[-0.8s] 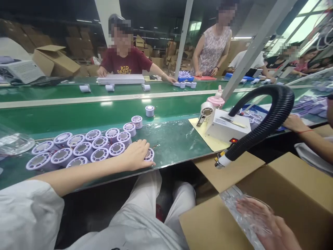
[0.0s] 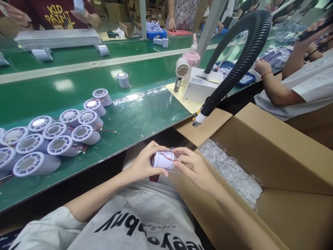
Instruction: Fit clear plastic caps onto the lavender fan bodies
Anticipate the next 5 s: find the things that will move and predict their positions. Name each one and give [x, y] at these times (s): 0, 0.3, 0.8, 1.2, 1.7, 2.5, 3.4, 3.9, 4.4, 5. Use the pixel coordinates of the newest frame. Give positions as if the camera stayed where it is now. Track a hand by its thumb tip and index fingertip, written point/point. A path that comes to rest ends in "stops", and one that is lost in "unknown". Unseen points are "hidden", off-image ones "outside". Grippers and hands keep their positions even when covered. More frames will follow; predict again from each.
lavender fan body: [163, 160] [169, 164] [169, 168] [169, 170] [170, 171] [168, 169] [166, 178] [140, 123] [117, 77] [117, 77]
lavender fan body: [102, 97] [102, 97] [102, 97] [102, 97] [102, 97] [102, 97] [102, 97] [102, 97] [101, 99] [131, 123]
clear plastic cap: [176, 162] [176, 164] [178, 170] [179, 171] [180, 172] [178, 171] [173, 179] hidden hidden hidden
clear plastic cap: hidden hidden hidden hidden hidden hidden hidden hidden [211, 150] [217, 159]
left hand: [170, 176]/[169, 151] [169, 178]/[174, 153] [166, 185]/[173, 153] [165, 189]/[174, 155] [165, 191]/[175, 156] [166, 184]/[172, 155] [165, 181]/[172, 164] unknown
right hand: [175, 162]/[174, 171] [179, 160]/[179, 166] [176, 181]/[174, 162] [178, 179]/[176, 160] [180, 167]/[176, 163] [179, 183]/[175, 154] [176, 181]/[165, 167] [205, 145]/[206, 145] [208, 149]/[211, 152] [221, 156]/[212, 150]

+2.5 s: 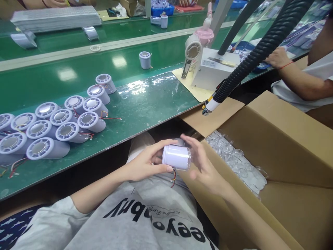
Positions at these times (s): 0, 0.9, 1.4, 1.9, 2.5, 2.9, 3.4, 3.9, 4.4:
lavender fan body: [175, 157] [173, 165] [145, 110] [119, 58] stops
lavender fan body: [106, 83] [106, 83] [106, 83] [103, 84] [136, 110] [161, 150] [170, 154] [174, 152] [177, 158]
clear plastic cap: [186, 158] [180, 167] hidden hidden hidden hidden hidden hidden hidden
clear plastic cap: hidden hidden hidden [218, 141] [226, 149] [181, 146] [185, 156] [184, 154] [188, 160]
left hand: [174, 171]/[180, 143] [172, 168]/[179, 152] unknown
right hand: [188, 170]/[183, 142] [184, 169]/[171, 155] [211, 135]/[212, 136] [214, 139]/[217, 142] [231, 146]/[220, 140] [179, 152]/[171, 139] [182, 156]/[186, 166] [181, 165]/[179, 150] [185, 169]/[183, 151]

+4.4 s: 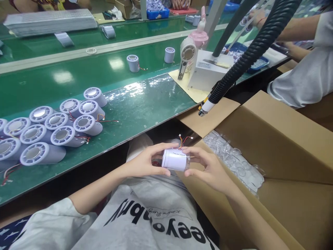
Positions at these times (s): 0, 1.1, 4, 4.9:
lavender fan body: [174, 160] [174, 163] [125, 58] [125, 58]
lavender fan body: [95, 97] [95, 97] [154, 132] [172, 155]
clear plastic cap: hidden hidden [204, 150] [181, 156]
left hand: [172, 177]/[180, 145] [170, 180]/[180, 148] [153, 118]/[160, 125] [173, 168]/[177, 144]
right hand: [182, 171]/[181, 152] [185, 147]/[179, 162] [200, 154]/[193, 140] [184, 151]/[182, 159]

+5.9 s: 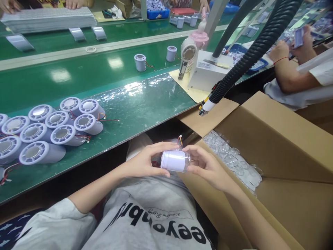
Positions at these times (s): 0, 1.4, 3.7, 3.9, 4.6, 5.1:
lavender fan body: [173, 160] [173, 158] [122, 63] stops
lavender fan body: [88, 124] [88, 124] [109, 131] [146, 154] [170, 153] [173, 154]
clear plastic cap: hidden hidden hidden [176, 159] [182, 154] [183, 157]
left hand: [169, 180]/[181, 147] [172, 170]/[177, 145] [112, 124]/[111, 125] [151, 135]/[154, 145] [175, 166]/[176, 146] [174, 162]/[176, 142]
right hand: [185, 167]/[182, 153] [180, 176]/[180, 146] unknown

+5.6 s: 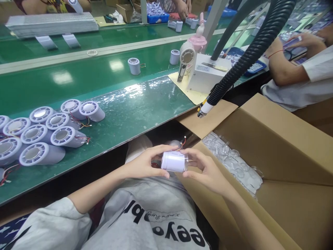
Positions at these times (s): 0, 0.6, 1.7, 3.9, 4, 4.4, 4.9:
lavender fan body: [173, 161] [174, 163] [173, 162] [123, 64] stops
lavender fan body: [92, 111] [92, 111] [92, 111] [136, 127] [142, 132] [168, 155] [171, 153]
clear plastic cap: hidden hidden hidden [196, 160] [182, 161] [182, 159] [181, 155]
left hand: [170, 180]/[179, 148] [170, 180]/[180, 149] [168, 175]/[176, 147] [124, 105]/[134, 119] unknown
right hand: [182, 172]/[180, 154] [184, 164]/[181, 155] [180, 175]/[177, 154] [201, 157]/[190, 152] [185, 164]/[177, 149] [176, 162]/[178, 165] [179, 161]/[177, 153]

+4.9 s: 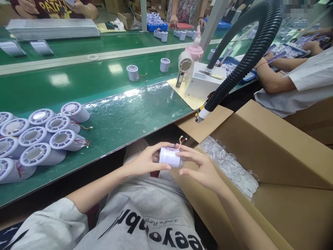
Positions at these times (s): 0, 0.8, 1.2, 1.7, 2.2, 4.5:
lavender fan body: [170, 157] [170, 165] [170, 167] [170, 169] [170, 167] [115, 73]
lavender fan body: [75, 112] [75, 112] [75, 112] [75, 112] [75, 112] [81, 102]
clear plastic cap: [180, 160] [182, 166] [182, 168] [182, 170] [182, 169] hidden
left hand: [172, 170]/[175, 147] [167, 184]/[178, 151] [166, 187]/[178, 153] [165, 187]/[178, 155] [169, 182]/[175, 156] [80, 93]/[88, 98]
right hand: [178, 166]/[176, 157] [180, 172]/[178, 157] [182, 166]/[179, 158] [184, 155]/[180, 166] [183, 154]/[171, 178] unknown

